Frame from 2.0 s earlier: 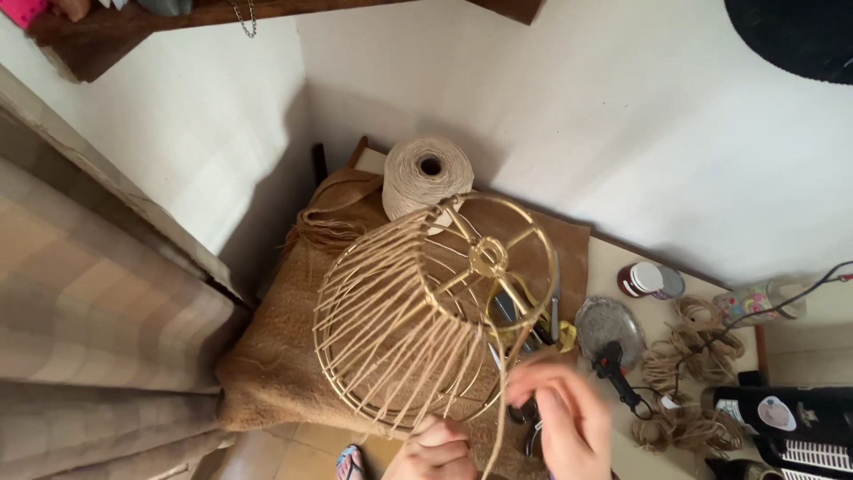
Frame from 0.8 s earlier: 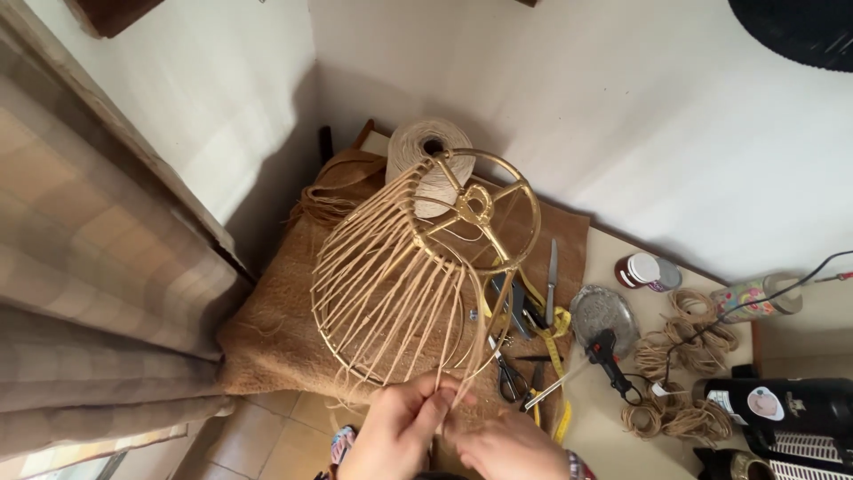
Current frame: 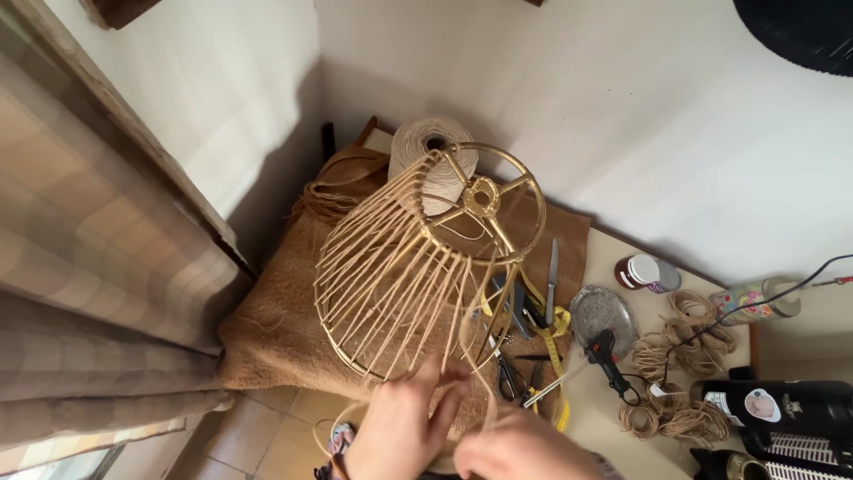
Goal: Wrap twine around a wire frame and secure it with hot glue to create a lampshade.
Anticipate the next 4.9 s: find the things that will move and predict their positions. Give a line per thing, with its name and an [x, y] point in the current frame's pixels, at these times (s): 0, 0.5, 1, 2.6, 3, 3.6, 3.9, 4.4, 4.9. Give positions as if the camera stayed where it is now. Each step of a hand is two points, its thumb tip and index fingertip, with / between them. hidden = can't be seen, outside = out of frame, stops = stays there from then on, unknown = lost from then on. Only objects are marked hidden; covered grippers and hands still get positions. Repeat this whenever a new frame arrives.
length of tan jute twine: [489, 397] [453, 393] [459, 394] [484, 380] [483, 355] [466, 374] [438, 373] [428, 394] [423, 390]
left hand: [463, 390]/[459, 378] [446, 378]/[462, 387] [451, 387]/[459, 386] [467, 401]/[438, 376] [469, 399]/[452, 401] [465, 398]/[454, 400] [437, 391]/[458, 397] [426, 406]/[433, 420] [420, 399]/[433, 403]
right hand: [471, 441]/[468, 460] [462, 434]/[456, 441] [463, 452]/[467, 455] [495, 403]/[465, 369] [492, 402]/[452, 389] [478, 384]/[460, 361] [496, 345]/[500, 338] [487, 334]/[473, 346] [486, 334]/[474, 350]

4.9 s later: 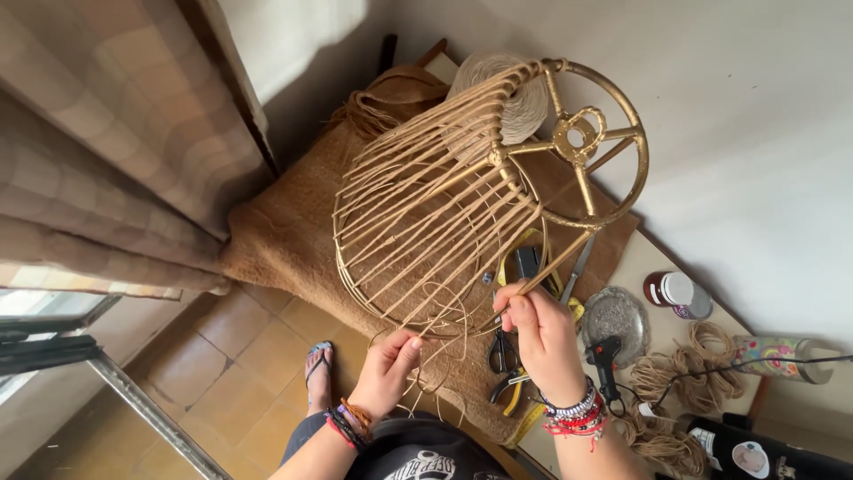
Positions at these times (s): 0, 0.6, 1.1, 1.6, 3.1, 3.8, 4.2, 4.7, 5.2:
gold wire lampshade frame partly wrapped in twine: [473, 207] [476, 207] [470, 212] [494, 201] [476, 213] [474, 211] [475, 212] [473, 213] [465, 213]
length of tan jute twine: [424, 333] [427, 328] [458, 298] [480, 308] [516, 354] [555, 369] [480, 358] [466, 377] [482, 370]
left hand: [419, 341]/[430, 349] [419, 334]/[430, 340] [396, 311]/[405, 283] [613, 176]/[540, 195] [514, 427]/[485, 419] [455, 408]/[458, 421] [485, 381]/[488, 410] [472, 371]/[477, 379] [463, 373]/[460, 377]
right hand: [517, 296]/[496, 309] [435, 277]/[433, 295] [486, 245]/[477, 253] [590, 164]/[559, 118] [555, 268]/[526, 297] [562, 403]/[545, 427] [461, 387]/[466, 409] [466, 415]/[466, 415] [464, 421]/[462, 423]

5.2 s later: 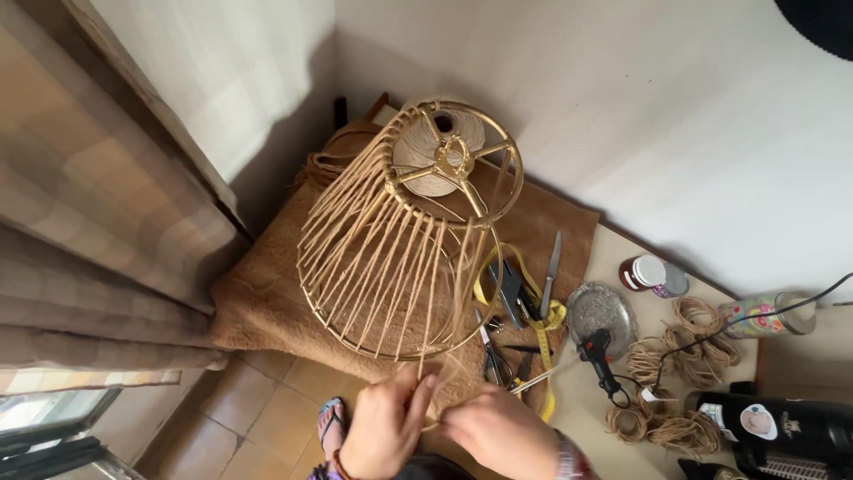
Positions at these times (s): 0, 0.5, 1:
length of tan jute twine: [450, 373] [473, 347] [480, 322]
left hand: [432, 379]/[432, 384] [437, 365]/[439, 369] [429, 370]/[433, 387]
right hand: [440, 425]/[440, 427] [464, 374]/[450, 387] [457, 348]/[423, 303]

